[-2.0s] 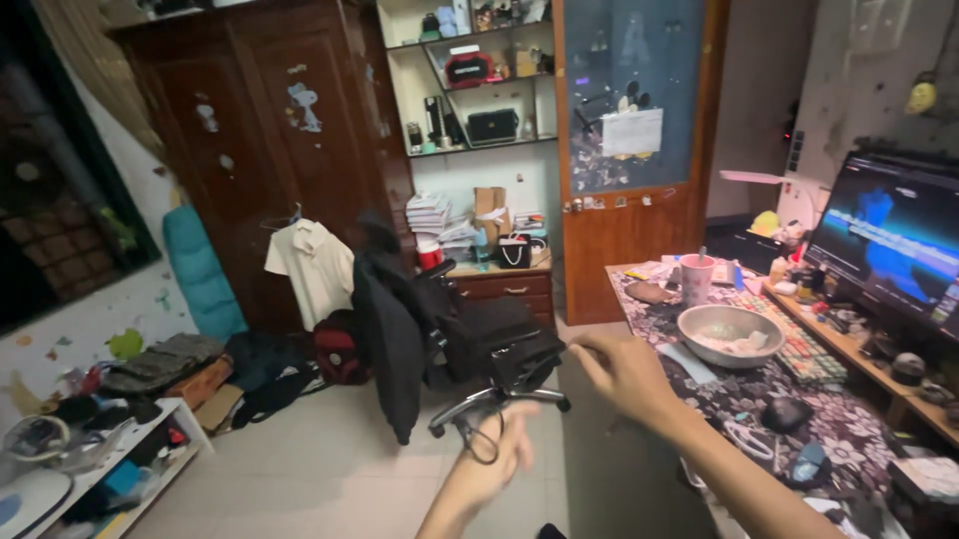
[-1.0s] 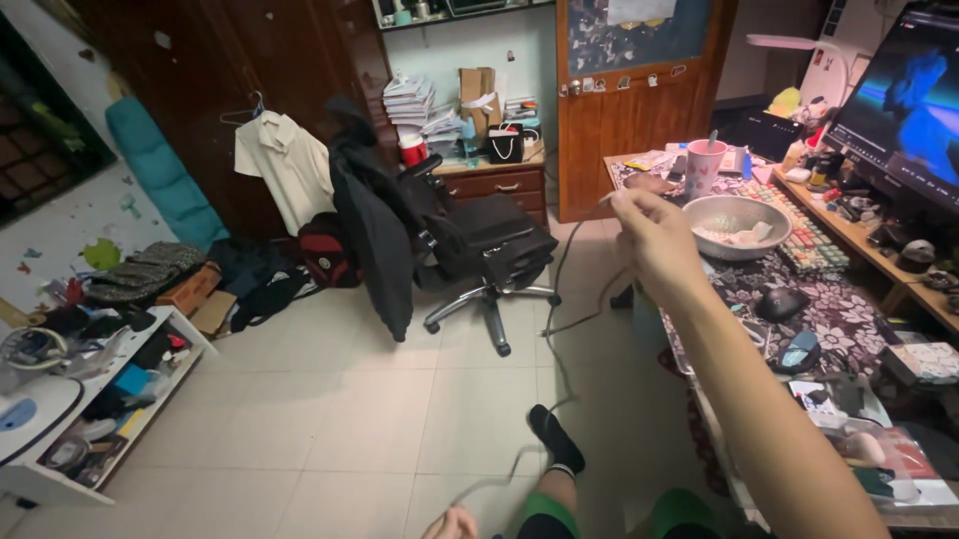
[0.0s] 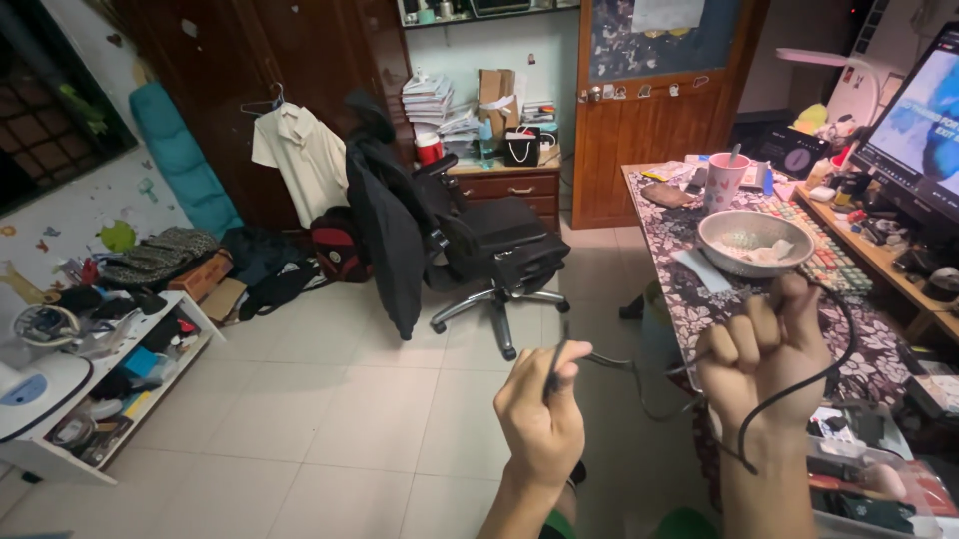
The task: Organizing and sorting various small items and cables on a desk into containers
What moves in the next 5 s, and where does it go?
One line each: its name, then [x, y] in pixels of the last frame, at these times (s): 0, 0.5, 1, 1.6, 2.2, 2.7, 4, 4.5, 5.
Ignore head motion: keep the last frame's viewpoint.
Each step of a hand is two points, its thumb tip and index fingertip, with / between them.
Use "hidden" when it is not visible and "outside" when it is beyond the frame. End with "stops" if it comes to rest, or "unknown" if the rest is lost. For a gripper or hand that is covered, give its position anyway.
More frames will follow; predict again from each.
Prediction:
black cable: [647, 382] [645, 378] [574, 358] [615, 380] [621, 388] [598, 401] [640, 374] [650, 386] [642, 397]
left hand: [565, 372]/[583, 350] [576, 367]/[597, 354] [498, 324]/[513, 381] [594, 371]/[620, 377] [571, 380]/[604, 371] [593, 402]/[609, 380] [630, 367]/[665, 350] [648, 376]/[686, 393] [625, 366]/[652, 370]
right hand: [812, 286]/[794, 290] [798, 299]/[782, 305] [726, 317]/[690, 326] [626, 345]/[617, 364] [659, 339]/[644, 358] [606, 398]/[605, 399] [655, 384]/[660, 395] [659, 378]/[656, 398] [654, 386]/[653, 389]

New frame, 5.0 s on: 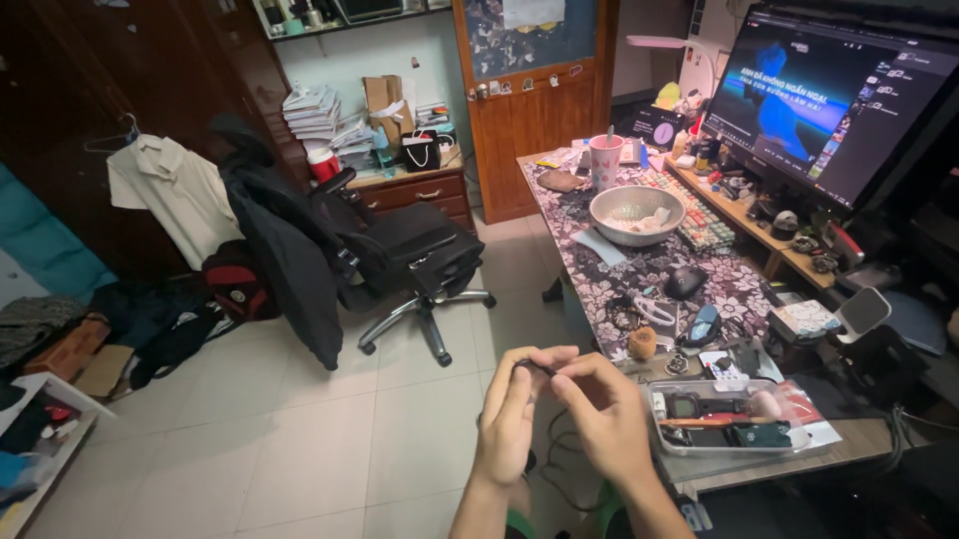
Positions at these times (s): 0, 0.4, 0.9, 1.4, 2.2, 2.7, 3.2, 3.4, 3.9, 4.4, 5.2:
black cable: [545, 392] [524, 380] [511, 368] [530, 366] [435, 353] [495, 326] [493, 358] [532, 391] [528, 335] [543, 370] [559, 369]
left hand: [522, 368]/[549, 364] [536, 375]/[537, 376] [520, 357]/[529, 362] [511, 366]/[523, 349] [257, 353]/[261, 388] [345, 370]/[372, 413] [369, 368]/[384, 375] [433, 393]/[438, 402] [486, 327]/[515, 348] [500, 333]/[538, 352] [576, 390]/[576, 350]
right hand: [557, 378]/[557, 381] [540, 385]/[534, 389] [535, 396]/[521, 391] [550, 375]/[546, 369] [606, 347]/[595, 362] [686, 289]/[682, 272] [620, 279]/[612, 302] [619, 269]/[602, 292] [510, 340]/[487, 322] [512, 365]/[508, 315] [559, 302]/[567, 347]

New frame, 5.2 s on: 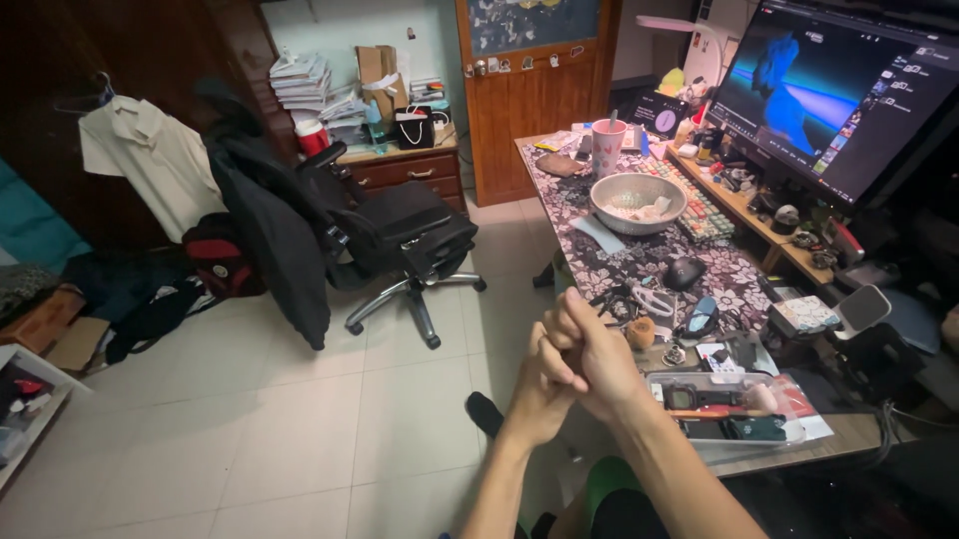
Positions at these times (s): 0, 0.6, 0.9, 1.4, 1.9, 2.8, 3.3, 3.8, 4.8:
black cable: [566, 359] [485, 290] [432, 155] [324, 50] [222, 57] [52, 85] [8, 70] [24, 54] outside
left hand: [585, 382]/[582, 340] [505, 305]/[501, 319] [426, 181]/[423, 211] [244, 53]/[271, 62] [91, 30]/[147, 52] outside outside outside outside
right hand: [569, 291]/[576, 337] [481, 199]/[499, 231] [463, 51]/[480, 93] [367, 34]/[363, 65] [248, 57]/[239, 90] [79, 103]/[82, 104] [52, 117]/[47, 113] [58, 76]/[43, 60] outside

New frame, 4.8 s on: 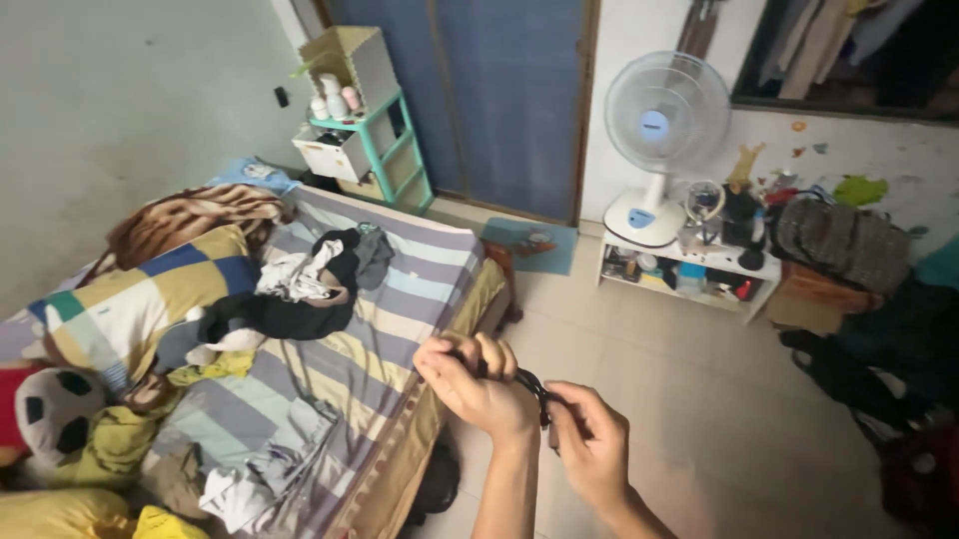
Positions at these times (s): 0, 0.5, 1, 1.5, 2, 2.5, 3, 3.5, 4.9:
black cable: [532, 389] [400, 374] [372, 376] [360, 361] [357, 347] [337, 364] [304, 368] [300, 365] [329, 357]
left hand: [432, 353]/[453, 355] [344, 347]/[375, 341] [374, 397]/[366, 357] [376, 370]/[383, 351] [359, 345]/[367, 354] [326, 338]/[354, 348] [295, 341]/[311, 346] [286, 345]/[302, 350] [300, 322]/[308, 333]
right hand: [552, 405]/[547, 389] [409, 389]/[401, 374] [380, 388]/[361, 390] [370, 364]/[373, 358] [370, 348]/[364, 340] [325, 357]/[320, 343] [292, 387]/[292, 378] [305, 375]/[300, 363] [327, 380]/[334, 359]

